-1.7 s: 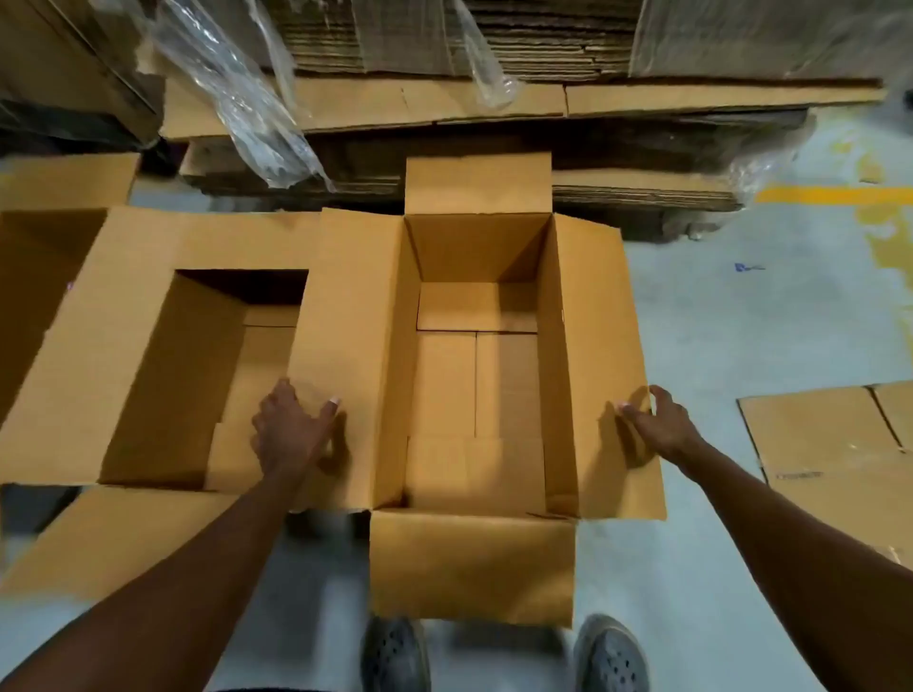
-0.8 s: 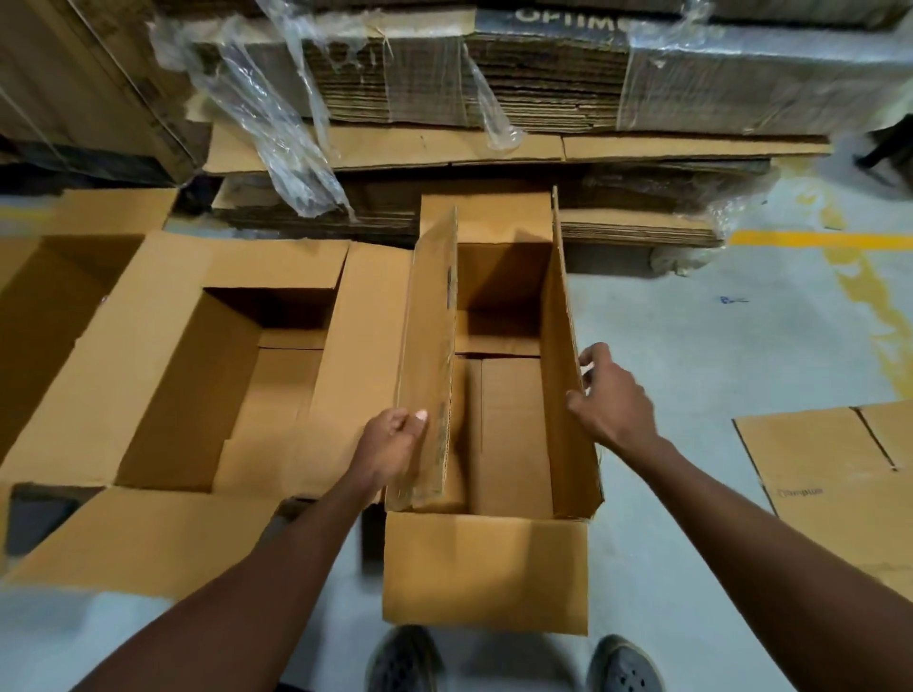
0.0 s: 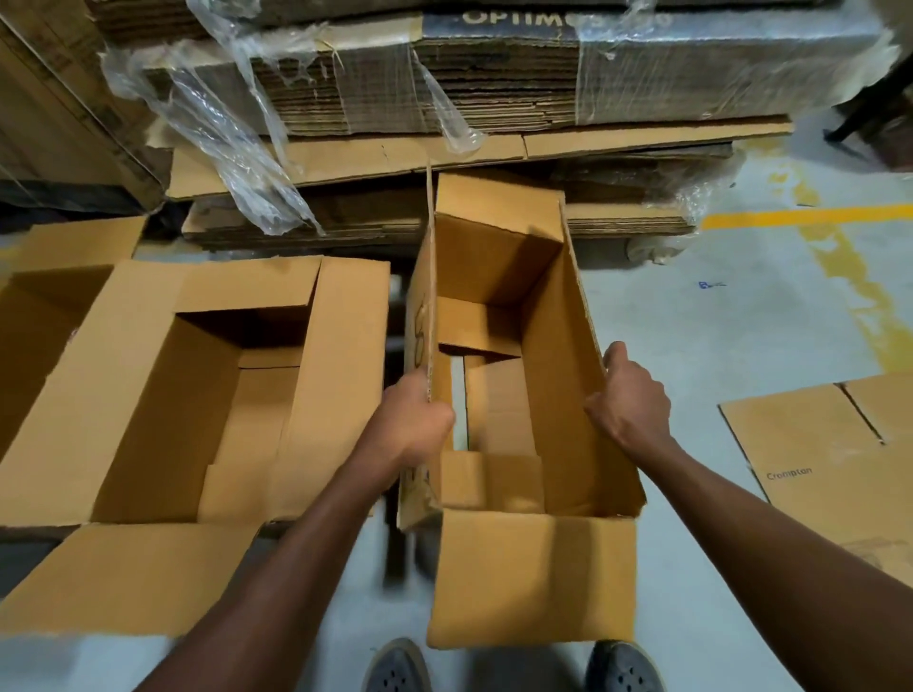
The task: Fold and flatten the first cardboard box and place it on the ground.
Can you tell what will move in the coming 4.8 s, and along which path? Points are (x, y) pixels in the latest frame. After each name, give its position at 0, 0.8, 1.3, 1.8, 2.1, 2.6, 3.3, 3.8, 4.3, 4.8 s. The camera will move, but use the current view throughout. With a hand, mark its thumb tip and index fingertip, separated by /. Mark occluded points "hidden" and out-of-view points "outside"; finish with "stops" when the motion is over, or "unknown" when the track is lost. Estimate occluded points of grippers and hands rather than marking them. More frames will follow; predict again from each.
boAt cardboard box with several white labels: (521, 399) (571, 420) (578, 451) (622, 483) (623, 471) (620, 474) (621, 473) (602, 465) (584, 426) (581, 438)
left hand: (449, 407)/(465, 386) (536, 414)/(557, 403) (663, 565)/(684, 531) (777, 641)/(778, 588) (768, 605)/(744, 557) (450, 577)/(467, 595) (560, 621)/(522, 509) (543, 623)/(531, 588) (514, 475)/(491, 487) (525, 495)/(500, 461)
right hand: (591, 389)/(606, 363) (709, 407)/(731, 383) (716, 548)/(737, 536) (759, 545)/(750, 560) (762, 513)/(768, 478) (789, 528)/(796, 499) (760, 516)/(786, 492) (768, 479)/(783, 460) (752, 461)/(791, 446) (699, 491)/(675, 494)

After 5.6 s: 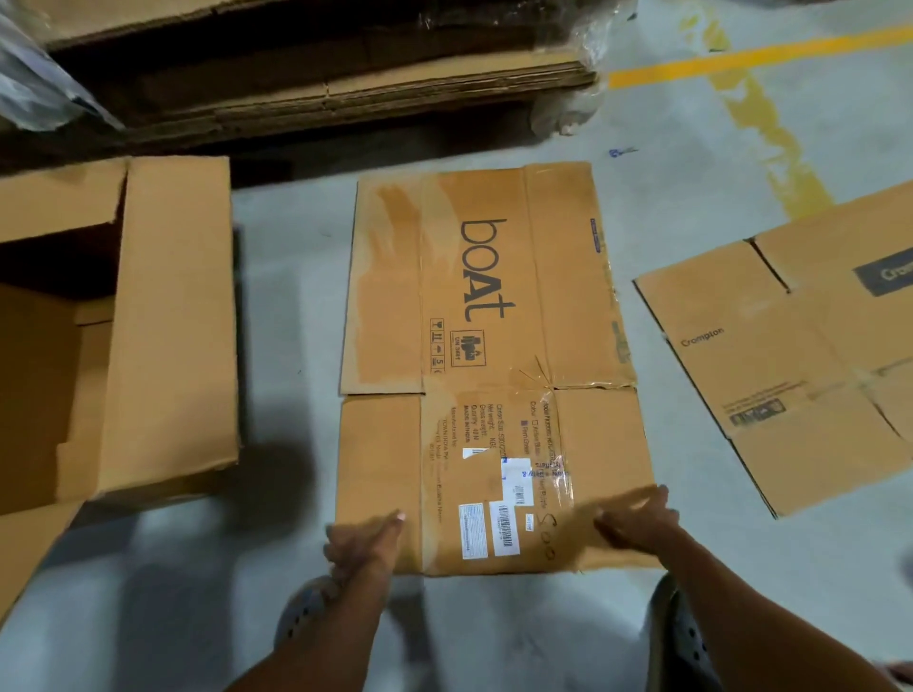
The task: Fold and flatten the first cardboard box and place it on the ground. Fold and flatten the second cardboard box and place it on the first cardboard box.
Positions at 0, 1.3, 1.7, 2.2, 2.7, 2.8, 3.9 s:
boAt cardboard box with several white labels: (488, 371) (524, 410) (550, 427) (525, 407) stops
left hand: (413, 518)/(359, 534) (376, 551)/(367, 513) (436, 569)/(430, 554) (371, 518)/(364, 502) outside outside outside
right hand: (591, 518)/(662, 495) (715, 541)/(723, 509) (721, 513)/(733, 508) (670, 516)/(701, 474) (172, 441)/(222, 423) (93, 453)/(149, 435) (201, 397)/(263, 369)

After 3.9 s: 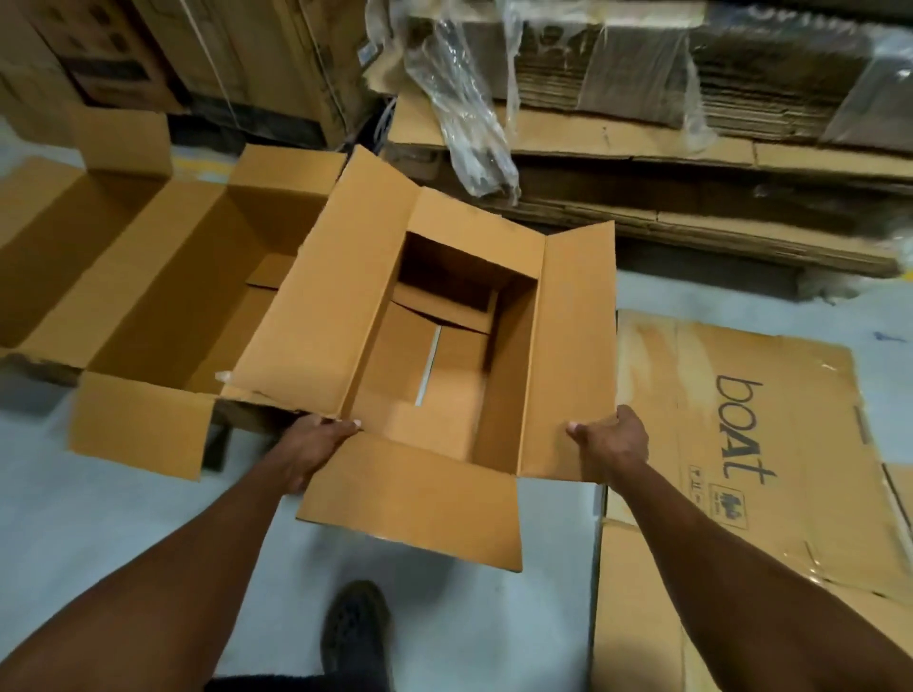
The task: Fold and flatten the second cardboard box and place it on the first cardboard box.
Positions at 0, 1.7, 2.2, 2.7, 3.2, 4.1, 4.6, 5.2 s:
boAt cardboard box with printed tape: (442, 357) hidden hidden (564, 454) (596, 471) (566, 457) (569, 444) (576, 449)

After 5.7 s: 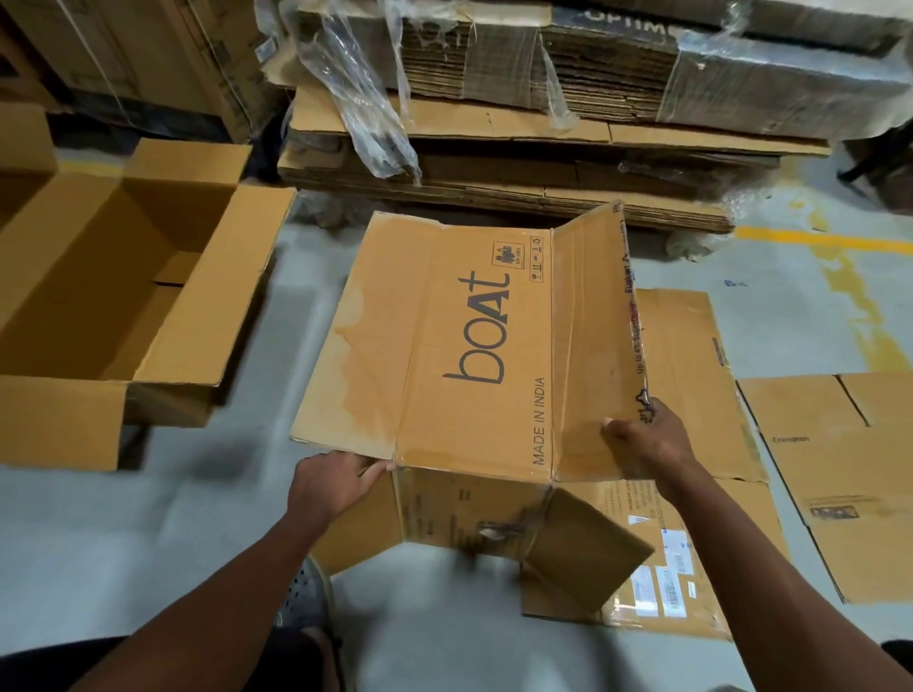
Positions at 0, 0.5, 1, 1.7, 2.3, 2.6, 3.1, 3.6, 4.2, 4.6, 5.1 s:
boAt cardboard box with printed tape: (478, 378) (482, 387) (489, 385) (494, 382) (482, 403) (487, 405) (496, 407) (604, 446) (617, 458) (609, 451) (630, 422)
left hand: (394, 466)/(349, 504) (414, 499)/(408, 484) (436, 499)/(462, 430) (413, 430)/(388, 409) (399, 530)/(378, 513) (403, 499)/(380, 497) (422, 506)/(423, 492) (548, 560)/(549, 539) (579, 566)/(581, 552) (583, 582)/(553, 546) (524, 480)/(513, 461)
right hand: (607, 422)/(624, 409) (619, 447)/(652, 461) (510, 411)/(553, 361) (607, 416)/(623, 392) (555, 526)/(609, 510) (572, 506)/(588, 493) (602, 497)/(606, 481) (780, 587)/(782, 568) (802, 584)/(804, 574) (809, 582)/(826, 574) (729, 518)/(741, 501)

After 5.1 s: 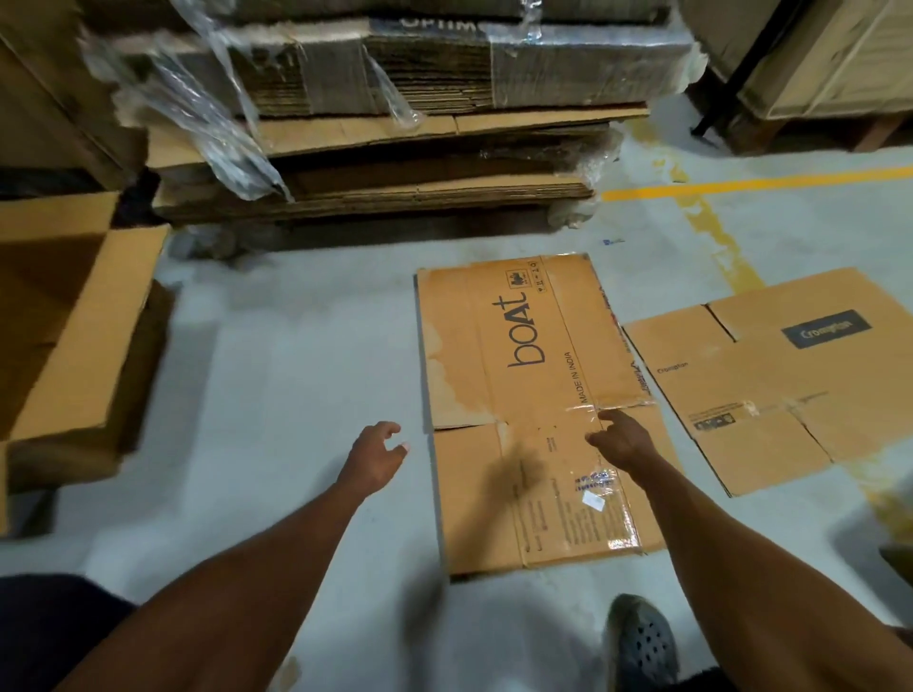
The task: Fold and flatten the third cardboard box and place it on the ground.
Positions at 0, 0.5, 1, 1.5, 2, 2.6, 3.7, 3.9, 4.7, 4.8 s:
boAt cardboard box with one small white sticker: (64, 335) (64, 335) (64, 335) (64, 335) (64, 335) (65, 356) (178, 397) (206, 394) (217, 401) (227, 401)
left hand: (405, 448)/(398, 434) (152, 412)/(153, 413) outside outside outside outside outside outside/(9, 444) (99, 460)/(136, 451) (102, 472)/(130, 461)
right hand: (587, 439)/(601, 423) (405, 386)/(419, 368) outside/(44, 299) outside outside/(67, 353) (46, 378)/(97, 374) (153, 468)/(182, 471) (177, 463)/(220, 469) (43, 420)/(160, 379) (100, 429)/(156, 376)

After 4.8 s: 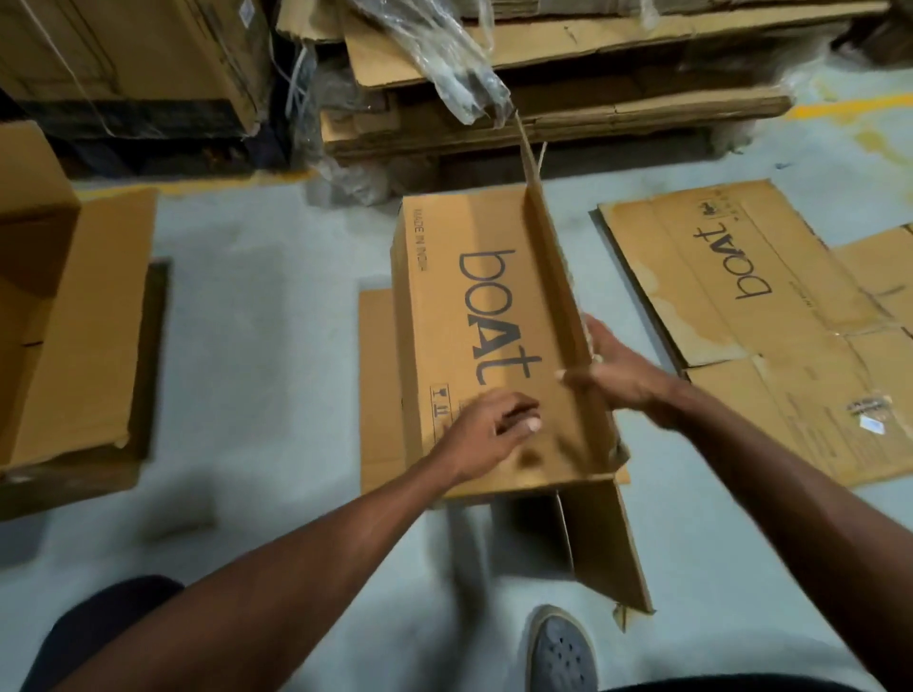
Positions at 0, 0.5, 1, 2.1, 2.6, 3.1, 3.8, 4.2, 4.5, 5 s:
boAt cardboard box with one small white sticker: (492, 350) (519, 354) (521, 359) (513, 363) (480, 339) (463, 350) (467, 371) (476, 370) (513, 359) (710, 339)
left hand: (533, 419)/(536, 407) (373, 432)/(415, 460) (391, 472)/(396, 451) (424, 558)/(422, 516) (418, 399)/(422, 400) (384, 364)/(420, 390) (404, 448)/(373, 456) (399, 441)/(399, 433) (464, 448)/(455, 432) (648, 440)/(637, 417)
right hand: (552, 369)/(569, 310) (647, 387)/(647, 367) (662, 396)/(677, 378) (663, 373)/(678, 358) (634, 353)/(669, 345) (539, 436)/(557, 385) (552, 428)/(597, 405) (578, 407)/(594, 399) (636, 391)/(648, 381) (908, 452)/outside

